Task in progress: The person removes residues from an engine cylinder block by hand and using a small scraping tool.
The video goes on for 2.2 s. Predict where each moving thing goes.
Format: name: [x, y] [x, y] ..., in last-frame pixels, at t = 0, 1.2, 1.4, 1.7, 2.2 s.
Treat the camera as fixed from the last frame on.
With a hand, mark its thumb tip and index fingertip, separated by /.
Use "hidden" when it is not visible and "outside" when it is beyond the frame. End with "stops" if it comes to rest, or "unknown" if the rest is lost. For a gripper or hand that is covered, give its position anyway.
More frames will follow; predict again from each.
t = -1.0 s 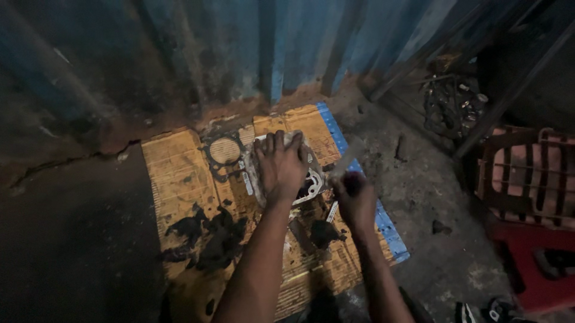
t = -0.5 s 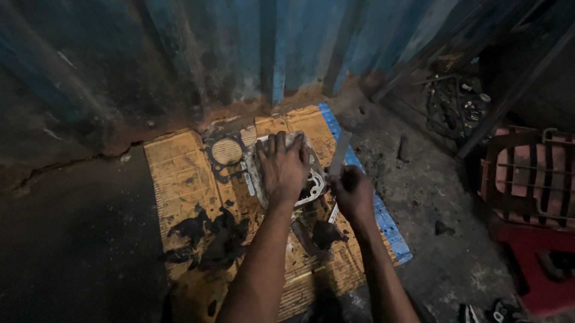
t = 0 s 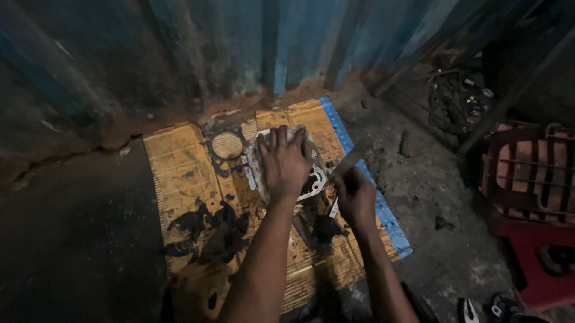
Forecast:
flat metal scraper blade: [349, 161] [347, 167] [347, 168] [342, 151] [338, 159]
right hand: [336, 176]/[344, 178] [346, 174]/[348, 176] [341, 169]/[343, 171] [338, 171]/[338, 166] [340, 185]/[335, 173]

